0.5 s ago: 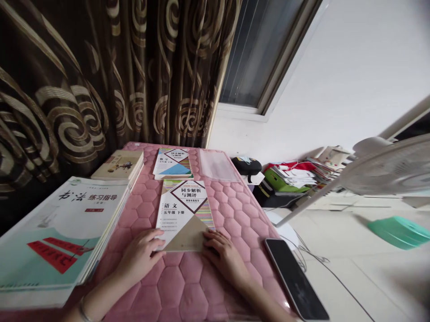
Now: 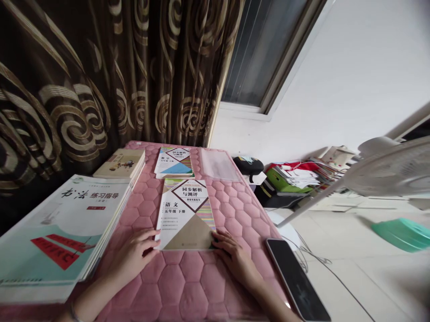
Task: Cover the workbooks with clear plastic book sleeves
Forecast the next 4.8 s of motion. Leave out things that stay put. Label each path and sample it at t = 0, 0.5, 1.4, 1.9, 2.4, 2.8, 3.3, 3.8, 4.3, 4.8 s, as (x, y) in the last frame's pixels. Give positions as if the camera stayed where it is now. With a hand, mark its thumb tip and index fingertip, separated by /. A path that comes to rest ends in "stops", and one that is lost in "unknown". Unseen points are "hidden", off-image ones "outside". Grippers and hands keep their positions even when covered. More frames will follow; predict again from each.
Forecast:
white and tan Chinese workbook: (185, 211) (186, 210) (186, 211) (185, 212) (181, 220) (182, 219) (190, 200) (190, 201) (184, 200) (185, 199)
left hand: (153, 245)/(161, 244) (175, 246)/(183, 244) (154, 247)/(163, 245) (155, 229)/(157, 232) (145, 236)/(149, 233) (151, 198)/(153, 196) (165, 180)/(166, 177) (170, 185)/(171, 183) (177, 222)/(183, 219) (176, 220)/(180, 220)
right hand: (216, 249)/(209, 244) (184, 252)/(184, 244) (217, 248)/(211, 245) (200, 222)/(196, 224) (193, 187)/(193, 184) (221, 204)/(221, 208) (222, 204)/(217, 200) (222, 205)/(216, 200) (217, 206)/(213, 203) (185, 219)/(186, 219)

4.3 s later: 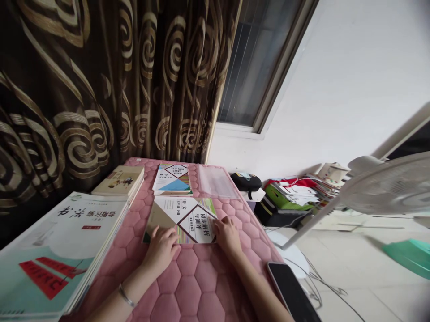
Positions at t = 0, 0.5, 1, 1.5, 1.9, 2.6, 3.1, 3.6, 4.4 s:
left hand: (174, 243)/(180, 240) (173, 240)/(177, 241) (147, 240)/(155, 239) (163, 243)/(168, 242) (176, 239)/(181, 242) (142, 239)/(150, 240) (176, 241)/(181, 239) (145, 240)/(148, 236) (145, 245)/(153, 241)
right hand: (215, 225)/(211, 222) (183, 240)/(184, 239) (221, 240)/(215, 239) (204, 245)/(203, 240) (184, 240)/(184, 238) (221, 240)/(215, 238) (185, 242)/(189, 238) (221, 241)/(218, 239) (191, 201)/(189, 198)

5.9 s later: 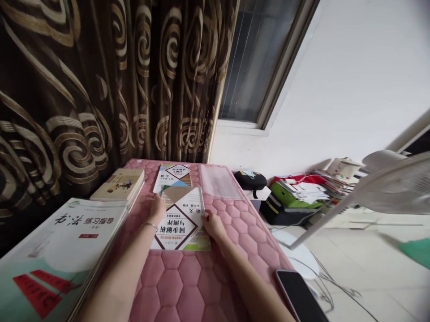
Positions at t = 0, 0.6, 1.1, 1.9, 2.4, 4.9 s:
white and tan Chinese workbook: (181, 216) (182, 215) (181, 216) (181, 217) (181, 216) (180, 249)
left hand: (170, 197)/(165, 193) (175, 235)/(181, 238) (179, 249)/(184, 245) (148, 250)/(161, 250) (176, 248)/(180, 250) (146, 229)/(148, 230)
right hand: (205, 216)/(203, 212) (204, 215)/(200, 210) (184, 251)/(186, 245) (213, 246)/(208, 243) (182, 249)/(185, 243) (211, 268)/(201, 265)

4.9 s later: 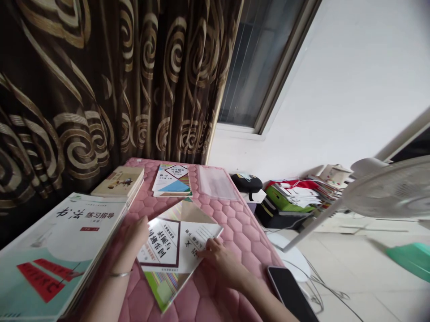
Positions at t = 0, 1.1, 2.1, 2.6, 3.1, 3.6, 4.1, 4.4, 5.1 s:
white and tan Chinese workbook: (178, 245) (185, 220) stops
left hand: (145, 225)/(147, 227) (180, 222)/(185, 223) (151, 243)/(157, 245) (145, 247)/(159, 244) (175, 242)/(181, 246) (145, 242)/(155, 243) (176, 244)/(181, 247) (159, 244)/(167, 244) (140, 248)/(156, 244)
right hand: (207, 262)/(198, 260) (186, 244)/(178, 240) (222, 245)/(215, 234) (221, 246)/(211, 240) (193, 243)/(193, 244) (226, 243)/(223, 245) (187, 243)/(188, 243) (206, 243)/(204, 244) (190, 209)/(188, 206)

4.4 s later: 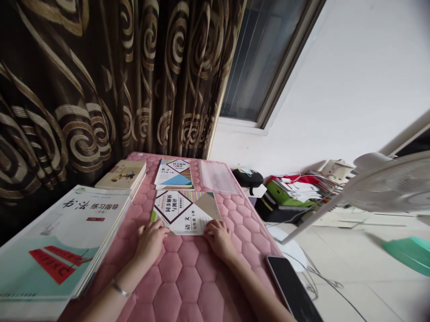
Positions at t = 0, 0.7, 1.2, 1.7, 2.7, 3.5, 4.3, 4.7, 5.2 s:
white and tan Chinese workbook: (185, 211) (184, 211) (188, 229) (190, 239) (186, 226) (182, 221) stops
left hand: (162, 234)/(169, 233) (143, 237)/(158, 233) (141, 235)/(152, 230) (159, 224)/(163, 210) (160, 214)/(156, 205) (158, 212)/(159, 205) (194, 237)/(200, 235) (193, 237)/(197, 239) (191, 236)/(196, 240)
right hand: (207, 233)/(205, 234) (191, 201)/(189, 198) (202, 207)/(205, 206) (209, 227)/(212, 231) (207, 215)/(210, 226) (203, 215)/(205, 221) (208, 222)/(204, 234) (201, 231)/(202, 240) (202, 230)/(200, 240)

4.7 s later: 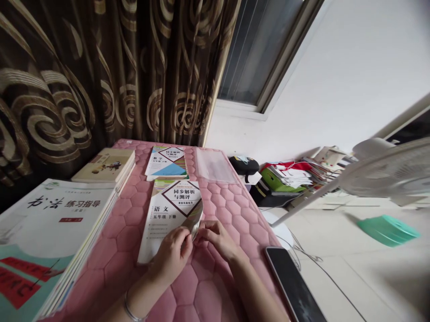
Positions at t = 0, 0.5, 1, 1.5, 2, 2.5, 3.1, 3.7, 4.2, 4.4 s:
left hand: (187, 236)/(192, 237) (186, 235)/(191, 238) (187, 237)/(193, 236) (190, 236)/(194, 235) (193, 235)/(196, 235) (193, 235)/(196, 235) (191, 232)/(195, 234) (188, 237)/(198, 241) (196, 251)/(206, 250) (197, 251)/(206, 251)
right hand: (196, 230)/(198, 239) (198, 228)/(196, 238) (199, 233)/(197, 240) (199, 233)/(197, 239) (203, 235)/(197, 239) (204, 235)/(198, 238) (201, 231)/(196, 239) (204, 239)/(202, 245) (222, 257)/(213, 257) (223, 261)/(214, 265)

